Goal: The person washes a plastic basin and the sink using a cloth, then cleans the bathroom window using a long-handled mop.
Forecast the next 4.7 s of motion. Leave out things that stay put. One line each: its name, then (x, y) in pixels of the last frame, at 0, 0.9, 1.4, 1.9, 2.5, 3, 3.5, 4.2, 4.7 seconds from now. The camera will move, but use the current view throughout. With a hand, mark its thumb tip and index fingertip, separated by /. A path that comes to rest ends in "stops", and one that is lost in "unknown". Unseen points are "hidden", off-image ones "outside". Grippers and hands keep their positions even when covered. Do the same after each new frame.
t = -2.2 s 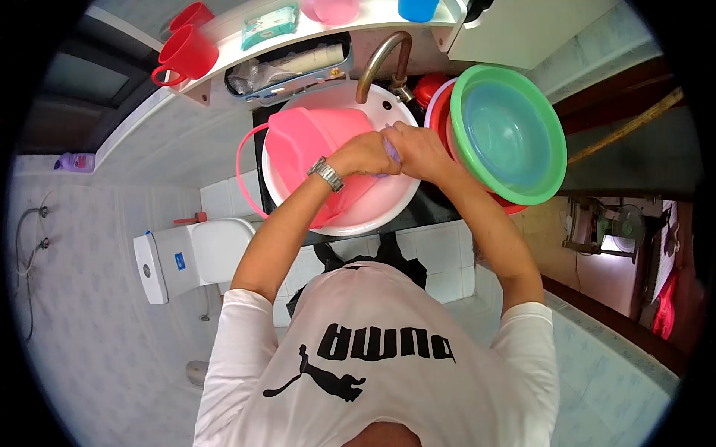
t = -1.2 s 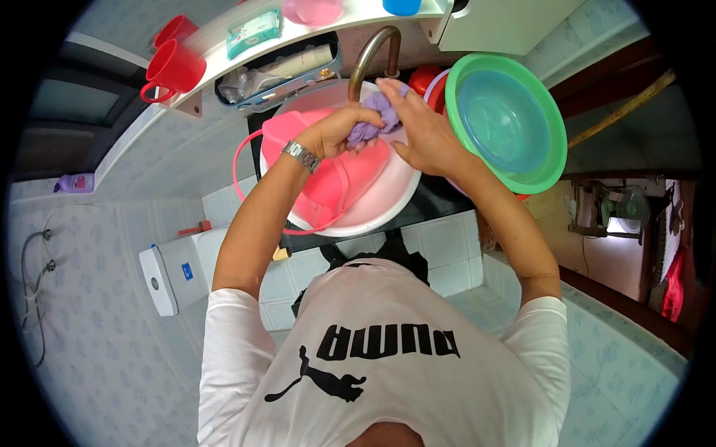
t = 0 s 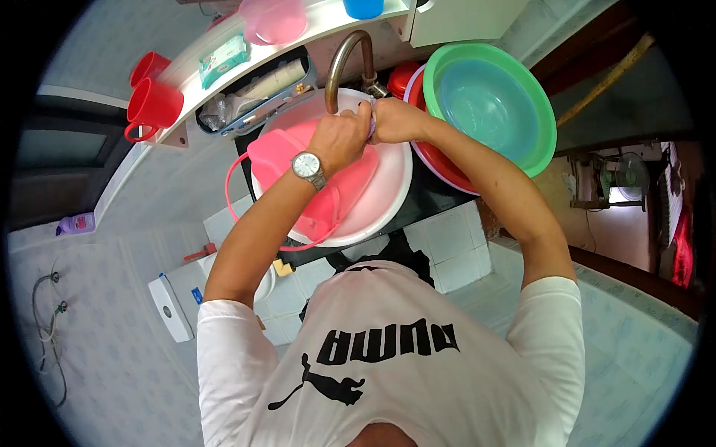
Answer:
purple cloth: (370, 121) (360, 148) (362, 114) (362, 110) (345, 166) (355, 149) (354, 130) stops
left hand: (360, 132)/(360, 117) (375, 176)/(371, 161) (345, 118)/(344, 117) (345, 111)/(342, 105) (357, 180)/(359, 180) (368, 171)/(365, 167) (338, 138)/(337, 134) (339, 121)/(333, 122) (339, 121)/(332, 122)
right hand: (370, 140)/(373, 130) (374, 139)/(368, 124) (380, 123)/(370, 111) (371, 124)/(370, 113) (360, 161)/(320, 138) (370, 141)/(358, 129) (365, 135)/(362, 124) (356, 138)/(354, 127) (354, 144)/(353, 129)

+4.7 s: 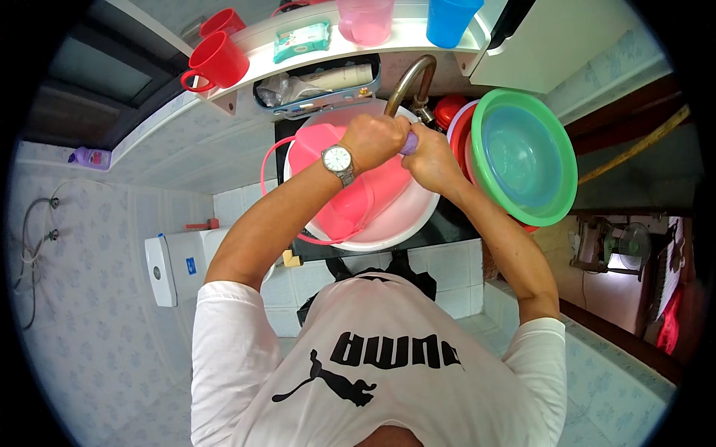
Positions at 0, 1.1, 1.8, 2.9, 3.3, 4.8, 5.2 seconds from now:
purple cloth: (409, 143) (423, 148) (416, 188) (394, 281) (398, 267) (411, 240) (442, 298)
left hand: (397, 133)/(391, 132) (435, 180)/(433, 175) (405, 205)/(401, 207) (355, 243)/(366, 248) (433, 287)/(431, 288) (437, 231)/(434, 210) (470, 296)/(469, 288)
right hand: (407, 157)/(409, 143) (421, 143)/(406, 126) (403, 155)/(403, 165) (431, 288)/(432, 274) (435, 264)/(418, 263) (431, 203)/(429, 210) (405, 263)/(406, 258)

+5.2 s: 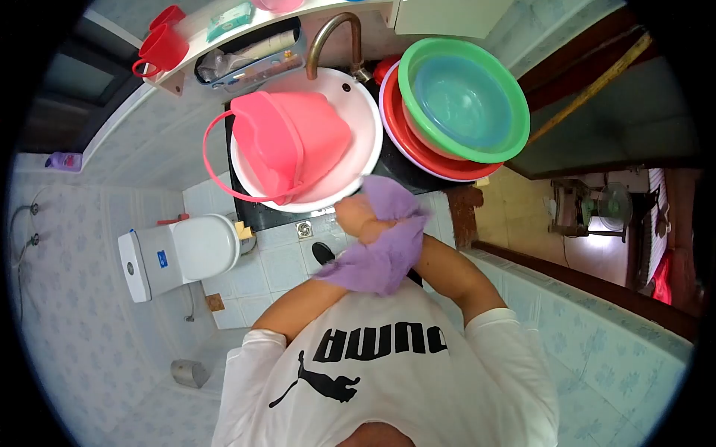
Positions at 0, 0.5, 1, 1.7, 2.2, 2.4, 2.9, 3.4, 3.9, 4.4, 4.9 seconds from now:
purple cloth: (383, 246) (360, 207) (382, 179) (377, 173) stops
long wooden-handled mop: (586, 94) (586, 94) (586, 94) (586, 94) (586, 94) (586, 94) (575, 101) (574, 115) (571, 175) (423, 293) (220, 357)
left hand: (409, 237)/(409, 230) (353, 185)/(349, 197) (373, 164)/(367, 173) (381, 208)/(374, 205) (346, 248)/(337, 248) (336, 253)/(327, 252) (334, 257)/(325, 258) (329, 279)/(321, 280) (322, 279)/(315, 280) (277, 304)/(272, 303) (250, 326)/(248, 325)
right hand: (349, 220)/(351, 215) (404, 228)/(404, 228) (441, 256)/(437, 259) (487, 227)/(483, 227) (522, 168)/(518, 169) (531, 161)/(527, 161) (563, 106)/(581, 115) (559, 109)/(562, 114) (553, 153)/(551, 165) (521, 183)/(522, 213) (299, 289)/(326, 302)

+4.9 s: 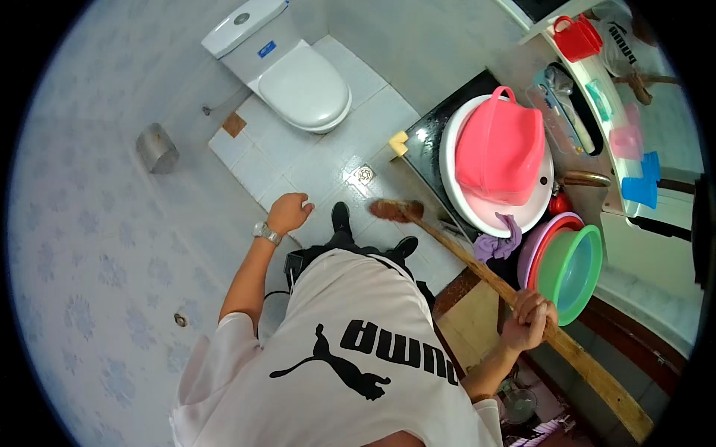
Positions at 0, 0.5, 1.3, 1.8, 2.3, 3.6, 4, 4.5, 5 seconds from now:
long wooden-handled mop: (521, 306) (440, 191) (400, 213) (549, 335) (502, 401) (461, 349) (467, 301) (478, 255) (408, 159)
left hand: (312, 206)/(305, 201) (281, 189)/(272, 186) (272, 434)/(140, 350) (355, 425)/(309, 428) (341, 446)/(295, 444) (409, 379)/(383, 387) (389, 358)/(367, 345) (379, 359)/(374, 368) (381, 330)/(371, 342)
right hand: (544, 304)/(532, 319) (472, 169)/(469, 196) (317, 198)/(331, 194) (368, 259)/(353, 231) (340, 179)/(328, 206) (342, 120)/(344, 120) (321, 108)/(324, 105) (299, 137)/(302, 131) (317, 170)/(320, 157)

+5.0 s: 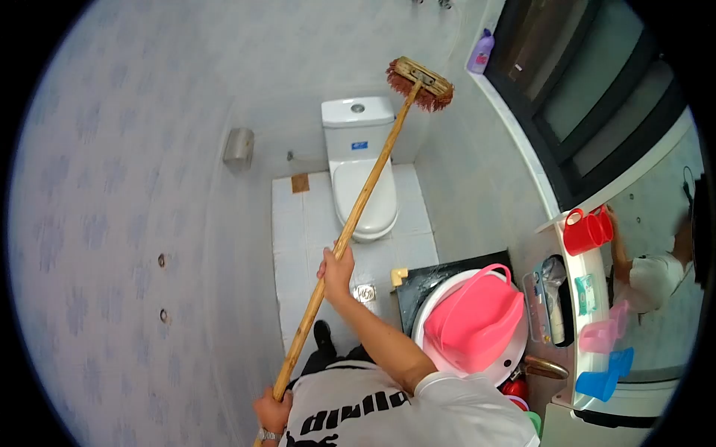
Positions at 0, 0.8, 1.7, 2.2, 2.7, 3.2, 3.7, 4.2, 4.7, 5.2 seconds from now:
long wooden-handled mop: (346, 236) (415, 114) (481, 113) (532, 96) (554, 90) (541, 66) (580, 137) (611, 161) (602, 147) (573, 128)
dark-framed sliding window pane with latch: (618, 121) (618, 121) (618, 121) (618, 121) (618, 121) (618, 121) (618, 121) (618, 121) (618, 121) (602, 45)
left hand: (289, 393)/(275, 396) (308, 295)/(303, 302) (386, 225)/(380, 229) (416, 212)/(409, 215) (446, 200)/(448, 188) (478, 91)/(479, 97) (501, 142)/(487, 159) (527, 185)/(515, 206) (487, 166)/(475, 167) (479, 146)/(464, 149)
right hand: (325, 250)/(333, 243) (366, 156)/(387, 128) (414, 141)/(424, 142) (461, 131)/(455, 141) (494, 138)/(486, 148) (448, 129)/(441, 136) (419, 207)/(418, 213) (413, 225)/(418, 236) (394, 213)/(396, 219) (393, 192)/(390, 199)

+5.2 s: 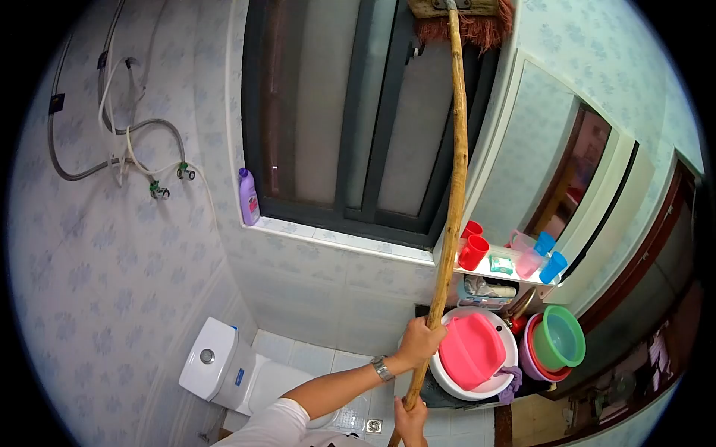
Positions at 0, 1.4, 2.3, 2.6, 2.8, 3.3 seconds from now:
long wooden-handled mop: (453, 229) (364, 181) (334, 159) (329, 169) (323, 180) (389, 158)
dark-framed sliding window pane with latch: (416, 117) (415, 88) stops
left hand: (444, 327)/(438, 339) (378, 145)/(374, 156) (345, 109)/(342, 119) (354, 185)/(352, 193) (354, 234)/(350, 237) (413, 104)/(403, 116)
right hand: (397, 399)/(402, 403) (379, 339)/(375, 344) (357, 303)/(354, 312) (379, 359)/(378, 366) (382, 387)/(379, 392) (382, 314)/(380, 321)

